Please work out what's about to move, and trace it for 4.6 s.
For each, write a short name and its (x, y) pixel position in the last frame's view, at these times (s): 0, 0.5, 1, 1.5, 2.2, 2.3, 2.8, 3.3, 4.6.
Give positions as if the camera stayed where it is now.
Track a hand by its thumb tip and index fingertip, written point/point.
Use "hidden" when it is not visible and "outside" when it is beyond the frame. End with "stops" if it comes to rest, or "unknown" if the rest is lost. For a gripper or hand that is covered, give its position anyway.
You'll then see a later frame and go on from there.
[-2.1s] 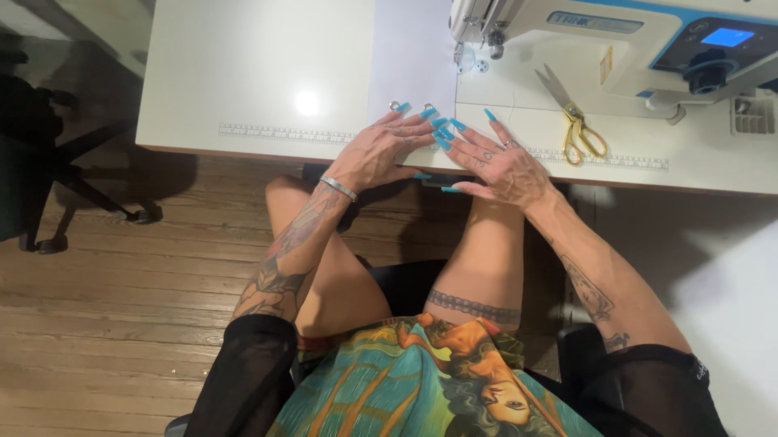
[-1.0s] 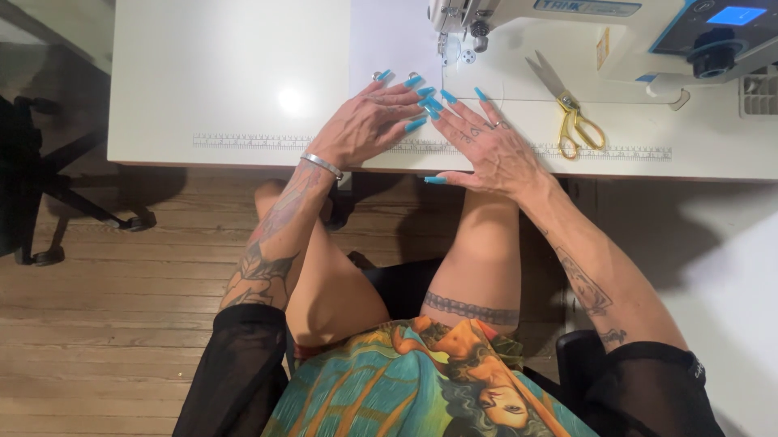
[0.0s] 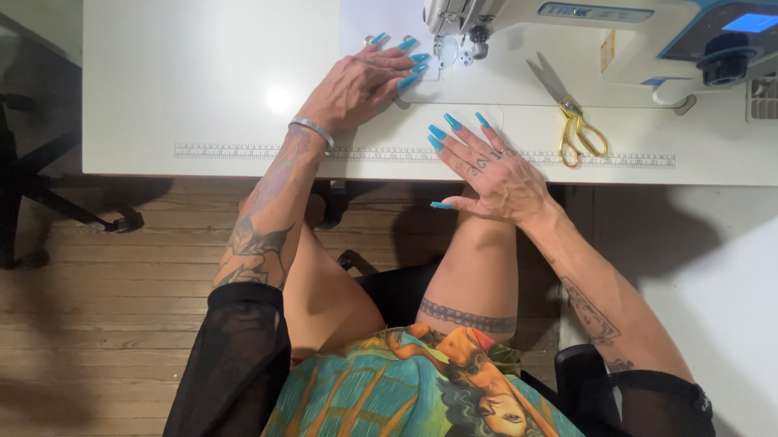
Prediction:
white fabric panel with two metal eyelets: (379, 15) outside outside outside outside outside outside outside (257, 123)
gold-handled scissors: (568, 108) (568, 108) (568, 108) (568, 108) (568, 108) (568, 108) (568, 108) (577, 116) (520, 148)
left hand: (405, 78)/(415, 69) (401, 48)/(412, 44) (403, 37)/(413, 33) (407, 36)/(413, 37) (406, 33)/(419, 21) (400, 32)/(415, 16) (405, 3)/outside (398, 63)/(371, 4) (364, 155)/(383, 104)
right hand: (441, 204)/(436, 146) (444, 206)/(435, 149) (447, 201)/(442, 139) (448, 200)/(444, 135) (466, 177)/(452, 134) (508, 163)/(508, 129) (595, 167)/(608, 144) (590, 156)/(610, 144) (540, 186)/(539, 188)

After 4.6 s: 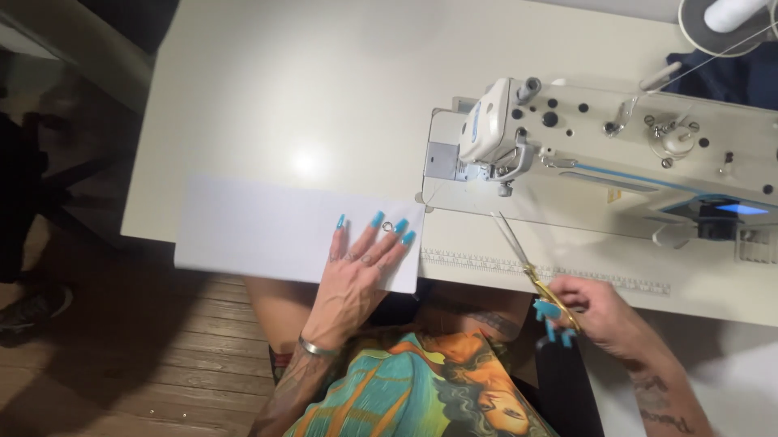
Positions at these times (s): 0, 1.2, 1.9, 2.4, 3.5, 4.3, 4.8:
white fabric panel with two metal eyelets: (298, 234) (345, 223) (312, 267) (291, 277) (270, 270) (192, 282) (294, 276)
gold-handled scissors: (529, 269) (537, 253) (487, 274) (454, 262) (459, 260) (464, 245) (512, 303)
left hand: (389, 268)/(413, 232) (404, 273)/(435, 246) (380, 311)/(400, 283) (372, 323)/(396, 289) (326, 324)/(338, 301) (136, 283)/(184, 262) (418, 259)/(387, 207)
right hand: (545, 314)/(544, 317) (545, 284)/(550, 287) (504, 301)/(513, 313) (473, 289)/(486, 284) (483, 285)/(494, 279) (483, 300)/(468, 290) (519, 346)/(499, 331)

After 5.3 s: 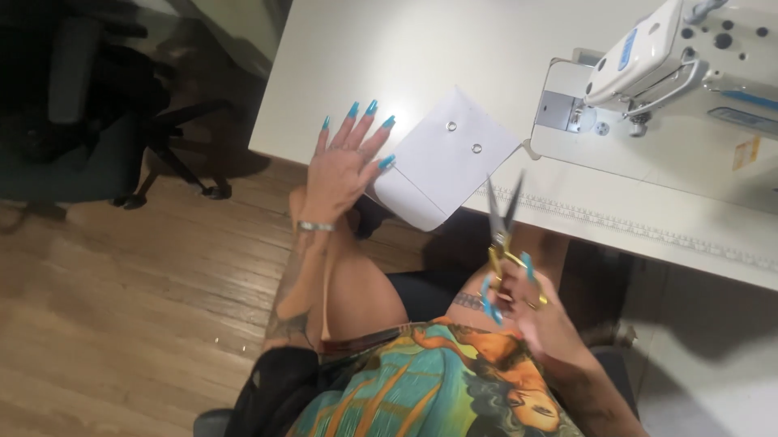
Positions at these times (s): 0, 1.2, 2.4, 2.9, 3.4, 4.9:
white fabric panel with two metal eyelets: (435, 164) (392, 112) stops
gold-handled scissors: (501, 240) (443, 92) (444, 108) (428, 134) (432, 84) (376, 168)
left hand: (391, 159)/(390, 121) (387, 121)/(351, 115) (339, 159)/(345, 174) (388, 191)/(392, 208) (355, 172)/(363, 178) (238, 140)/(233, 150)
right hand: (524, 272)/(498, 271) (438, 129)/(457, 115) (450, 150)/(463, 129) (441, 176)/(447, 146) (436, 112)/(447, 96) (387, 174)/(399, 198)

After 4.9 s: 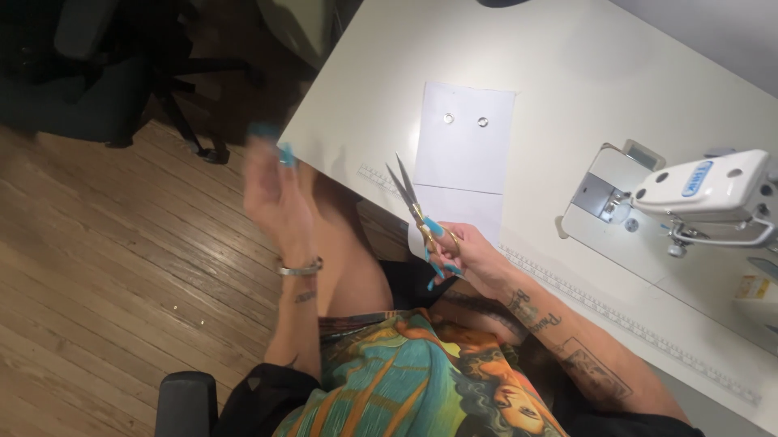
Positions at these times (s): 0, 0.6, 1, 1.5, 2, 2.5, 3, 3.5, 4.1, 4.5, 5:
white fabric panel with two metal eyelets: (462, 172) (473, 204) (480, 228) (464, 255) (498, 237) stops
gold-handled scissors: (418, 216) (586, 289) (550, 148) (482, 184) (439, 157) (421, 188) (412, 186) (427, 159) (395, 312) (389, 286) (402, 308)
left hand: (286, 158)/(277, 166) (502, 108)/(478, 94) (425, 116)/(425, 129) (464, 173)/(439, 163) (375, 225)/(363, 246) (369, 217)/(377, 231) (368, 194)/(376, 212) (320, 233)/(326, 250) (340, 272)/(341, 290) (352, 275)/(345, 293) (341, 238)/(331, 254)
right hand: (430, 229)/(433, 251) (561, 315)/(576, 319) (525, 175)/(514, 179) (474, 231)/(470, 212) (444, 196)/(440, 186) (434, 230)/(432, 211) (422, 227)/(428, 214) (433, 190)/(435, 193) (404, 321)/(415, 352) (403, 278)/(402, 316) (415, 334)/(432, 348)

